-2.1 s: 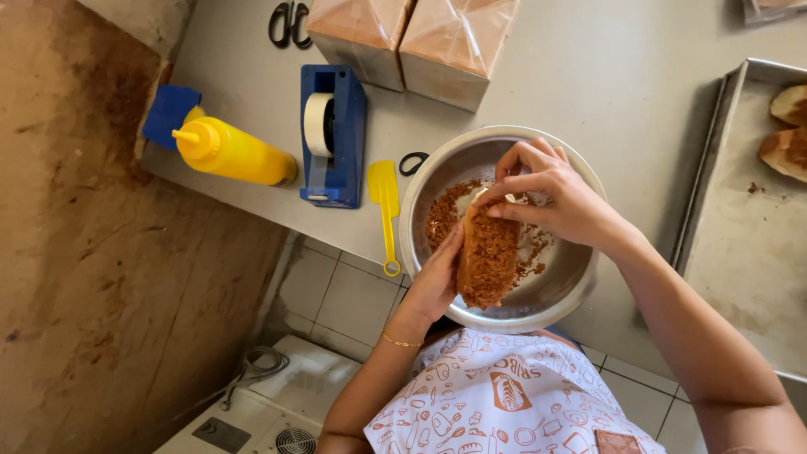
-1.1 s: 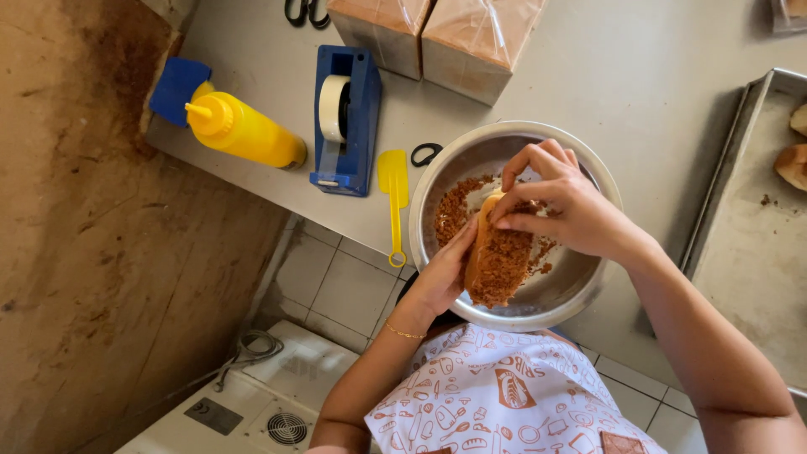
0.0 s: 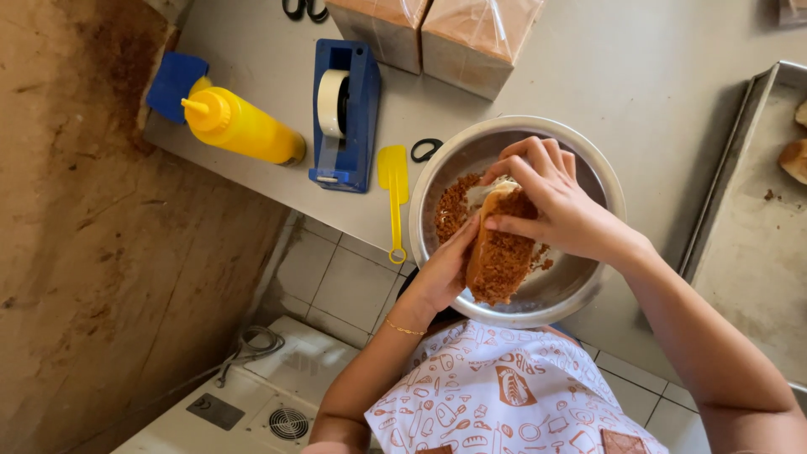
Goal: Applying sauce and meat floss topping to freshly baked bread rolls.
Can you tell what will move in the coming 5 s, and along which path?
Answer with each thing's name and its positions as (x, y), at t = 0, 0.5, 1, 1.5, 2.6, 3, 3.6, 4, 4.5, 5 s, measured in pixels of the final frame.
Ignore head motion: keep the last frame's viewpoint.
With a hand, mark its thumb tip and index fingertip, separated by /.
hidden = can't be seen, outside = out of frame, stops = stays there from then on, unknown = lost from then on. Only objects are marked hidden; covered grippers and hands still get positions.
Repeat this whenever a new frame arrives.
bread roll topped with meat floss: (501, 245) (501, 243) (502, 232) (501, 231) (488, 214) (495, 216) (496, 216) (492, 210) stops
left hand: (475, 220)/(487, 205) (472, 216)/(496, 212) (469, 203)/(501, 213) (467, 202)/(501, 212) (455, 196)/(491, 202) (459, 195)/(494, 201) stops
right hand: (486, 230)/(492, 183) (483, 246)/(490, 192) (485, 271)/(493, 208) (479, 253)/(495, 193) (525, 248)/(517, 239) (485, 251)/(497, 210) (477, 251)/(497, 196) (475, 262)/(497, 203) (486, 261)/(521, 208) (477, 271)/(514, 213)

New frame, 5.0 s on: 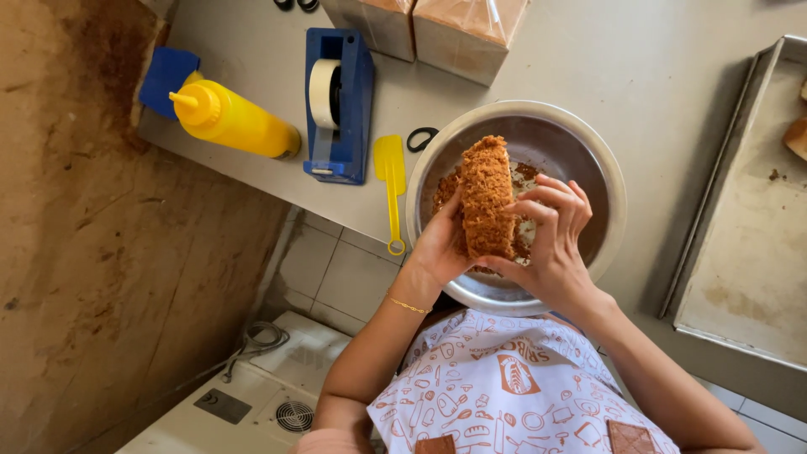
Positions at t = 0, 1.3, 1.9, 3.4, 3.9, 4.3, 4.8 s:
bread roll topped with meat floss: (487, 199) (494, 229) (492, 228) (501, 230) (501, 227) (500, 221) (499, 189)
left hand: (455, 182)/(493, 191) (466, 203)/(491, 204) (470, 197)/(498, 199) (477, 202)/(490, 192) (474, 192)/(495, 192) (468, 186)/(498, 189) (449, 165)/(475, 162)
right hand: (473, 264)/(508, 204) (519, 176)/(535, 132) (501, 181)/(509, 125) (498, 174)/(506, 118) (478, 218)/(482, 154) (478, 229)/(476, 168) (544, 232)/(597, 192)

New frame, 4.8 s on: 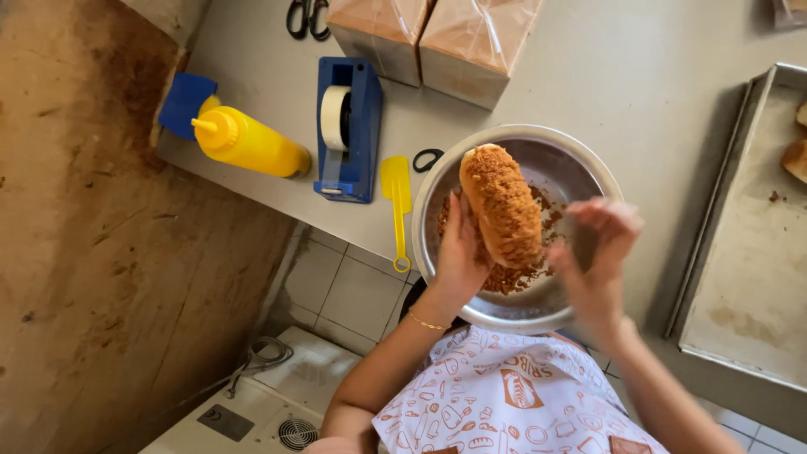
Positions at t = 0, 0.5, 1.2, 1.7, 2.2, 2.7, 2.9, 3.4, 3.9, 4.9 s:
bread roll topped with meat floss: (501, 206) (519, 194) (525, 226) (511, 232) (507, 231) (498, 215) (497, 213) (492, 215) (491, 230) (686, 244)
left hand: (452, 183)/(478, 180) (467, 204)/(474, 174) (498, 196)/(529, 207) (494, 213)/(518, 219) (486, 215)/(512, 219) (472, 207)/(496, 211) (474, 207)/(497, 210) (472, 214)/(497, 213) (467, 223)/(489, 222) (612, 208)/(631, 216)
right hand: (544, 248)/(595, 210) (524, 250)/(616, 203) (583, 224)/(576, 142) (558, 218)/(525, 194) (537, 249)/(509, 204) (516, 278)/(507, 218) (511, 285)/(503, 225) (557, 259)/(570, 204) (536, 264)/(531, 203) (720, 281)/(777, 232)

